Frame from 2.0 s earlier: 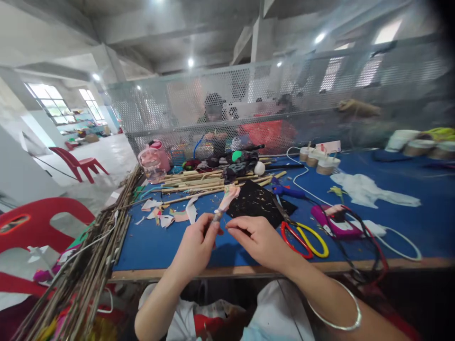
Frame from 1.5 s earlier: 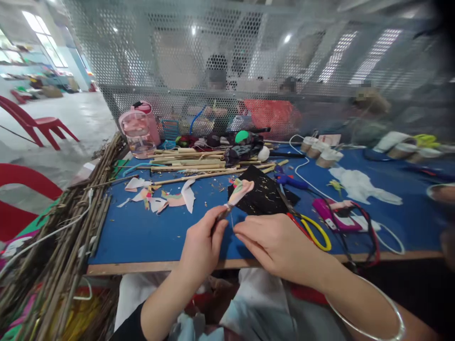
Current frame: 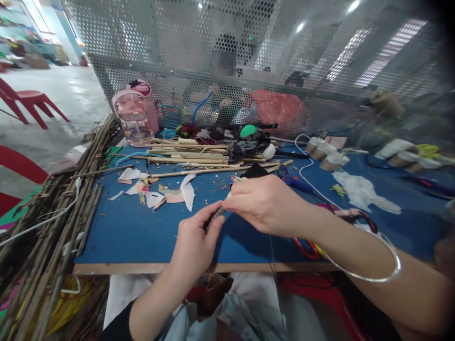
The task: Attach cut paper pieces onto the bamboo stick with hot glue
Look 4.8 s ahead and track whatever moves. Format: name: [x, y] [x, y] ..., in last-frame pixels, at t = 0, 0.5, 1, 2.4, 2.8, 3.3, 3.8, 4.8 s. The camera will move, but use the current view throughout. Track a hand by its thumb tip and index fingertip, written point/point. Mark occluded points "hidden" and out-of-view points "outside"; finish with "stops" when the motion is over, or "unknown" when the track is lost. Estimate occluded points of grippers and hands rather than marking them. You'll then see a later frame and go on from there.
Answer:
stick with pink paper bud: [220, 211] [223, 213] [239, 219] [221, 208] [224, 209] [216, 202] [228, 211] [218, 205]
thin gray string: [272, 254] [265, 243] [267, 249] [261, 244] [261, 242] [266, 245] stops
left hand: [223, 217]/[223, 203] [222, 222]/[222, 212] [233, 235]/[236, 218] [219, 218]/[218, 212] [222, 221]/[222, 205] [214, 213]/[215, 202] [225, 223]/[228, 213] [217, 219]/[216, 204]
right hand: [231, 206]/[230, 212] [220, 199]/[219, 200] [232, 212]/[233, 214] [216, 197]/[216, 199] [221, 202]/[220, 200] [236, 221]/[234, 226] [220, 196]/[222, 202] [227, 207]/[226, 209]

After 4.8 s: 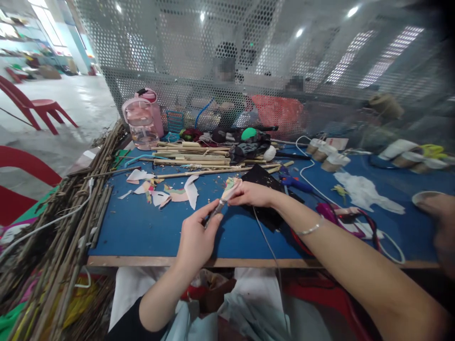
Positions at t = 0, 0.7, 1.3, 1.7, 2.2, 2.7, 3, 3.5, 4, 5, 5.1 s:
stick with pink paper bud: [221, 203] [228, 211] [230, 209] [235, 212] [233, 213] [227, 216] [217, 207] [227, 210] [224, 214] [228, 210] [227, 210]
thin gray string: [266, 239] [265, 244] [263, 237] [265, 242] [262, 242] [264, 243] [240, 230] [267, 245] [262, 244] [272, 251] [275, 261]
left hand: [220, 215]/[219, 202] [226, 220]/[227, 213] [228, 221]/[229, 207] [230, 224]/[232, 214] [228, 223]/[231, 208] [225, 228]/[226, 213] [215, 219]/[214, 205] [226, 220]/[226, 206] [225, 221]/[221, 204] [225, 220]/[227, 206] [225, 220]/[226, 207]
right hand: [229, 205]/[229, 208] [223, 197]/[223, 201] [226, 201]/[223, 197] [230, 196]/[220, 194] [220, 197]/[220, 191] [224, 203]/[223, 204] [243, 235]/[241, 239] [219, 190]/[217, 194] [213, 199]/[210, 197] [238, 214]/[234, 216] [249, 230]/[244, 233]

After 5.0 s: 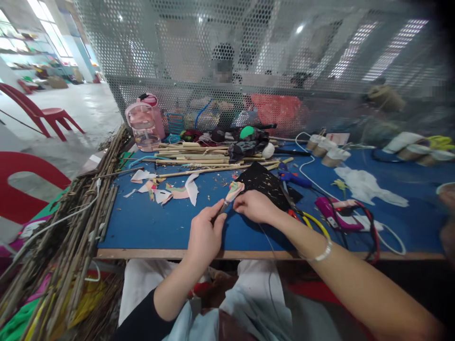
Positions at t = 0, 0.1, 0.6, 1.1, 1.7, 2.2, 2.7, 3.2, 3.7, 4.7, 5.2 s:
stick with pink paper bud: [225, 204] [224, 204] [228, 209] [230, 212] [219, 202] [224, 205] [222, 206] [226, 206] [226, 213] [230, 214] [213, 204]
thin gray string: [269, 242] [271, 251] [270, 242] [265, 240] [273, 241] [265, 239] [260, 236] [264, 238] [267, 249] [262, 244] [271, 273]
left hand: [222, 213]/[224, 200] [222, 213]/[223, 201] [226, 218]/[228, 208] [229, 220]/[231, 207] [220, 210]/[219, 200] [224, 214]/[224, 204] [222, 214]/[221, 200] [223, 215]/[225, 202] [228, 216]/[230, 206] [227, 224]/[228, 209] [215, 209]/[217, 202]
right hand: [236, 209]/[233, 211] [246, 223]/[242, 226] [226, 190]/[222, 192] [223, 198]/[220, 196] [239, 215]/[235, 219] [219, 189]/[218, 194] [215, 196]/[212, 197] [227, 201]/[226, 204] [235, 215]/[236, 220] [229, 203]/[228, 203] [232, 224]/[227, 229]

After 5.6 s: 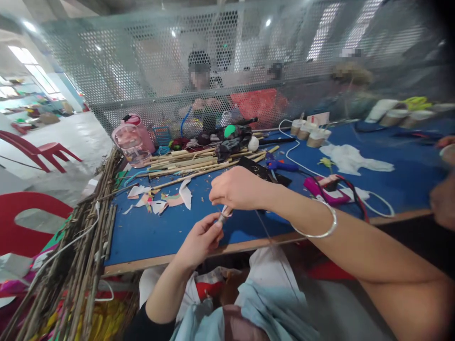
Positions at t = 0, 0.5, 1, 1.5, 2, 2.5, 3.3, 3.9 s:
stick with pink paper bud: [223, 218] [218, 221] [226, 224] [214, 224] [232, 240] [202, 220] [217, 225] [219, 219]
thin gray string: [267, 234] [264, 247] [259, 241] [249, 247] [239, 203] [235, 245] [273, 193] [253, 195]
left hand: [224, 220]/[228, 216] [223, 219]/[222, 225] [229, 225]/[232, 229] [211, 226]/[217, 239] [231, 241]/[227, 258] [198, 220]/[206, 233] [212, 224]/[218, 239] [220, 223]/[228, 225]
right hand: [215, 200]/[219, 203] [213, 207]/[220, 214] [219, 214]/[216, 214] [218, 206]/[212, 206] [230, 174]/[220, 157] [235, 189]/[236, 195] [236, 188]/[217, 183] [225, 235]/[229, 238]

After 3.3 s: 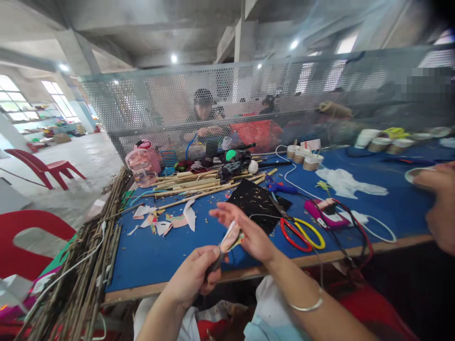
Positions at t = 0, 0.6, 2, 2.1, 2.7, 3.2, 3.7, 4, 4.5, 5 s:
stick with pink paper bud: [223, 248] [224, 242] [219, 246] [220, 244] [222, 252] [224, 247] [213, 238] [209, 232] stops
thin gray string: [274, 217] [255, 218] [260, 221] [259, 220] [301, 292] [298, 278] [263, 264] [249, 258] [245, 257] [242, 257]
left hand: [218, 247]/[224, 262] [226, 246]/[233, 248] [220, 250]/[223, 245] [220, 248]/[223, 241] [224, 259]/[229, 255] [225, 251]/[229, 247] [210, 238]/[217, 236] [206, 231]/[212, 234] [207, 231]/[213, 235] [210, 232]/[215, 229]
right hand: [240, 212]/[222, 206] [231, 258]/[234, 262] [224, 254]/[228, 260] [226, 254]/[232, 263] [223, 250]/[225, 252] [225, 239]/[227, 243] [219, 250]/[222, 255] [241, 192]/[239, 184] [281, 185]/[277, 178] [268, 205]/[264, 196]

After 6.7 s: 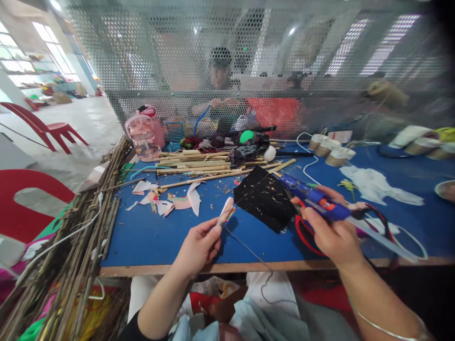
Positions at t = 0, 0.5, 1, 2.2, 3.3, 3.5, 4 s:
stick with pink paper bud: [222, 221] [225, 223] [225, 224] [229, 227] stops
thin gray string: [256, 256] [258, 258] [259, 259] [261, 258] [262, 263] stops
blue hot glue gun: [274, 226] [284, 228] [277, 224] hidden [290, 184] stops
left hand: [222, 226]/[226, 217] [228, 231]/[224, 220] [228, 232]/[225, 220] [229, 232]/[231, 224] stops

